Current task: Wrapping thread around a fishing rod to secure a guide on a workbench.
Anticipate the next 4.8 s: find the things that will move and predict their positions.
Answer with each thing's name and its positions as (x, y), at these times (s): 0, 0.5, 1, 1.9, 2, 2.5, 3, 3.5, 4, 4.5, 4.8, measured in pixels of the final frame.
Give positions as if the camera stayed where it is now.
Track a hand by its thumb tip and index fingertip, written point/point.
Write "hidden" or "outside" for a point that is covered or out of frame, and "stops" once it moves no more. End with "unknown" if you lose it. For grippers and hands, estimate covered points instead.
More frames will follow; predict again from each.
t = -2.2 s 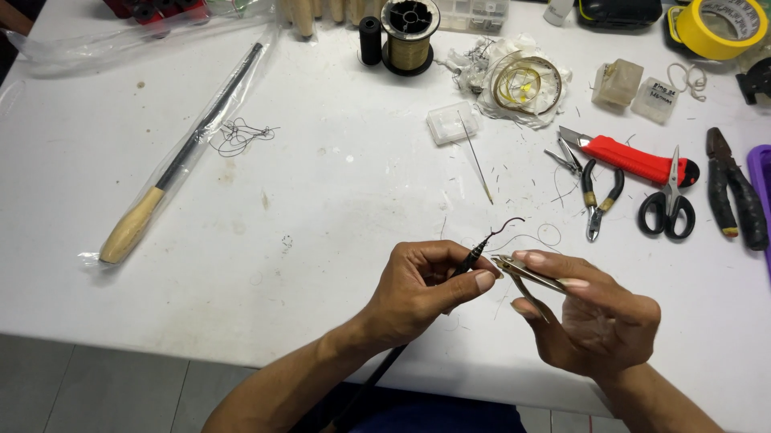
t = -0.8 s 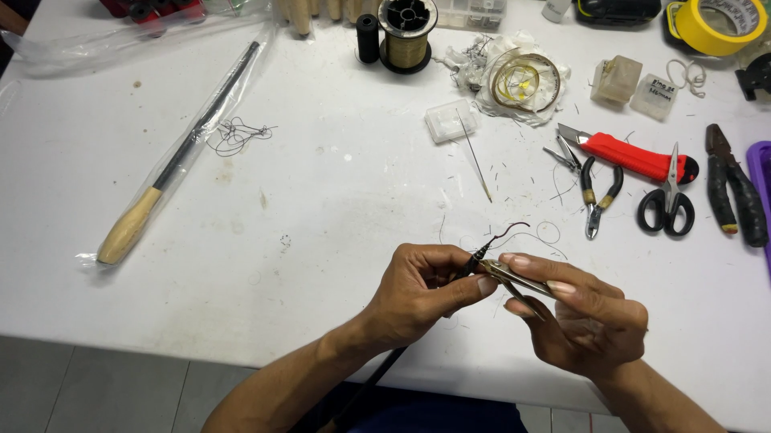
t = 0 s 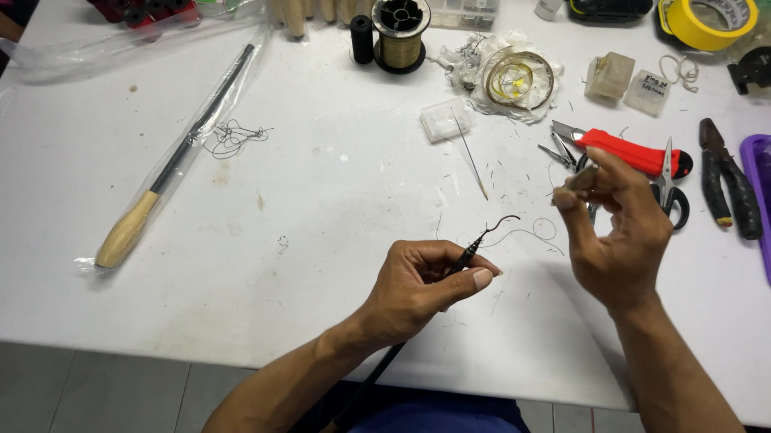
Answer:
black telescopic fishing rod: (422, 316) (420, 316) (410, 314) (414, 308) (418, 309) (431, 306) (436, 299) (471, 280) stops
gold metal nail clipper: (578, 183) (534, 182) stops
left hand: (487, 277)/(495, 277) (488, 277)/(491, 271) (491, 260)/(493, 252) (435, 211)/(469, 213) (429, 207)/(468, 210) (436, 206)/(462, 210) (466, 297)/(446, 287) (487, 283)/(502, 226) (483, 283)/(504, 236) stops
right hand: (562, 191)/(592, 152) (535, 186)/(550, 164) (504, 257)/(470, 227) (500, 266)/(493, 261) (493, 267)/(485, 259) (460, 255)/(452, 250) (478, 243)/(471, 241) (535, 228)/(522, 230) (552, 209)/(543, 205) stops

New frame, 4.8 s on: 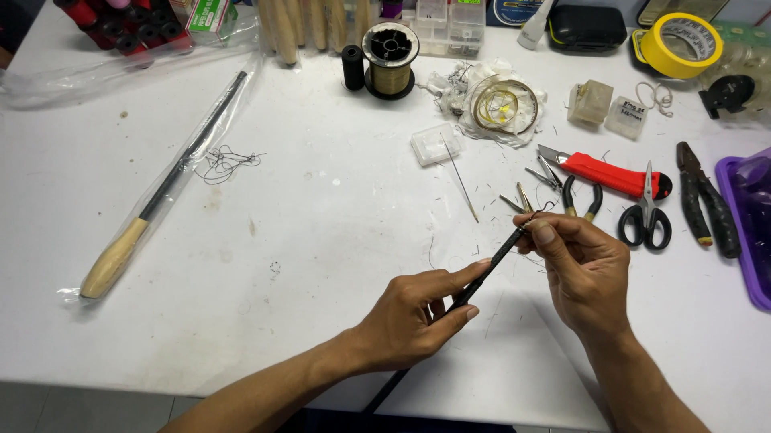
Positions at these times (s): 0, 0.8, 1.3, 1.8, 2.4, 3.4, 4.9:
left hand: (471, 311)/(487, 262) (471, 310)/(486, 261) (472, 312)/(485, 263) (469, 306)/(485, 263) (461, 298)/(481, 260) (481, 297)/(494, 307) (479, 316)/(484, 293)
right hand: (540, 232)/(529, 225) (534, 236)/(527, 228) (535, 236)/(526, 231) (539, 237)/(529, 226) (562, 222)/(549, 231) (517, 263)/(510, 262) (511, 265)/(495, 256)

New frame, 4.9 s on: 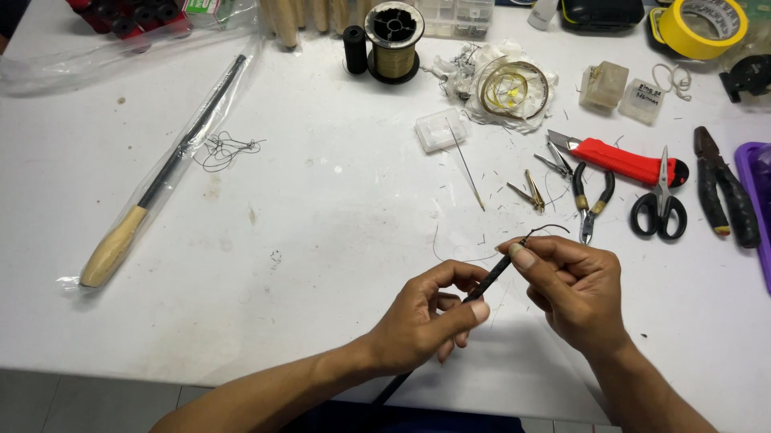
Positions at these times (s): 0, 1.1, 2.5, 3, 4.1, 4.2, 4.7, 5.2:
black telescopic fishing rod: (458, 312) (469, 311) (434, 325) (431, 320) stops
left hand: (486, 308)/(491, 285) (481, 332)/(487, 290) (469, 294)/(484, 277) (475, 295)/(470, 263) (469, 293)/(464, 261) (468, 293)/(466, 263) stops
right hand: (519, 256)/(502, 246) (552, 236)/(530, 235) (498, 269)/(485, 263) (527, 284)/(530, 261) (513, 299)/(519, 296) (515, 294)/(525, 291) (521, 293)/(528, 290) (522, 294)/(528, 291)

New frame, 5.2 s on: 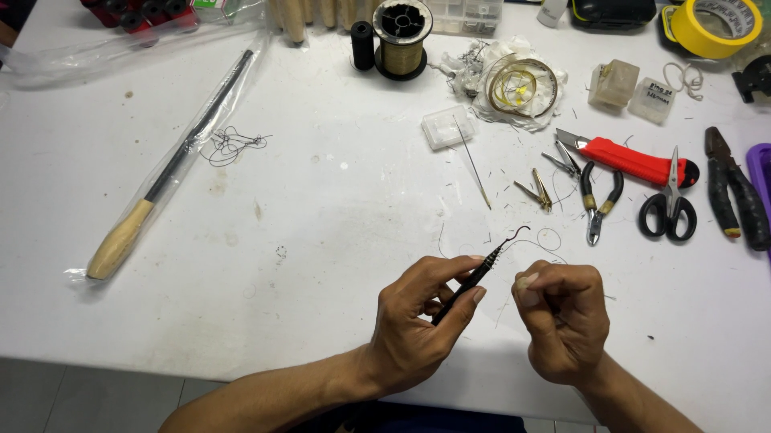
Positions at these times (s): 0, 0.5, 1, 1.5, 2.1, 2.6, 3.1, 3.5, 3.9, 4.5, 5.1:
left hand: (477, 291)/(478, 263) (478, 291)/(479, 264) (477, 291)/(479, 264) (478, 291)/(480, 262) (475, 289)/(478, 259) (465, 281)/(468, 253) (467, 287)/(471, 258) stops
right hand: (530, 292)/(536, 289) (530, 293)/(535, 295) (529, 292)/(533, 294) (527, 291)/(532, 295) (512, 291)/(507, 269) (506, 290)/(504, 288) (517, 283)/(515, 286) (521, 281)/(520, 281) (515, 282)/(513, 284) stops

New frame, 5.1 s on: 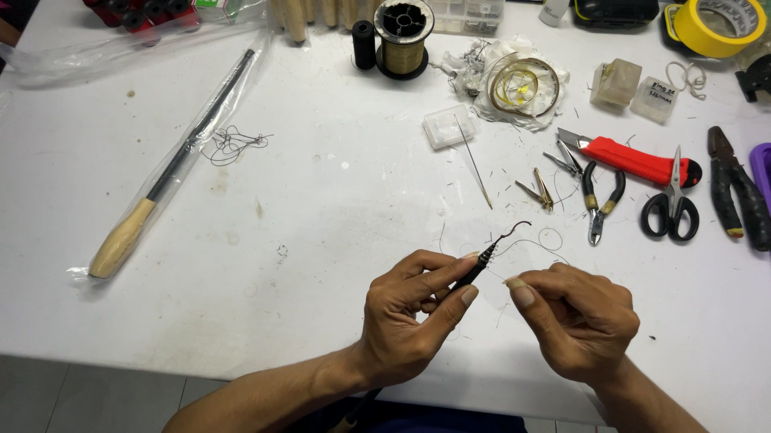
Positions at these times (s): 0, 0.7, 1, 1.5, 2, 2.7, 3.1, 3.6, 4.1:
left hand: (468, 291)/(472, 257) (471, 297)/(476, 264) (469, 296)/(475, 265) (470, 295)/(475, 263) (467, 293)/(472, 261) (470, 299)/(475, 269) (469, 298)/(475, 268) (482, 306)/(470, 259) (463, 284)/(465, 250)
right hand: (519, 284)/(516, 287) (512, 279)/(510, 282) (505, 283)/(501, 283) (499, 288)/(496, 288) (500, 291)/(498, 288) (517, 282)/(513, 282) (490, 294)/(487, 291) (471, 317)/(474, 320) (461, 330)/(462, 319)

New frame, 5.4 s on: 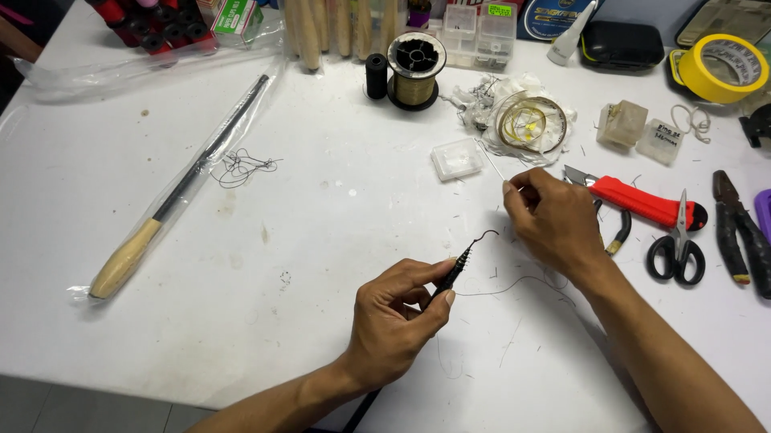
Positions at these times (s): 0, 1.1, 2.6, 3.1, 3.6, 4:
long thin metal needle: (500, 176) (528, 177) (549, 321) (543, 218) (487, 189) (485, 185)
left hand: (449, 296)/(456, 261) (447, 296)/(452, 261) (452, 311)/(453, 278) (452, 308)/(456, 275) (461, 316)/(471, 284) (461, 310)/(470, 280)
right hand: (508, 188)/(511, 191) (535, 177)/(539, 187) (581, 328)/(592, 327) (543, 241)/(547, 243) (489, 195)/(501, 203) (487, 196)/(505, 206)

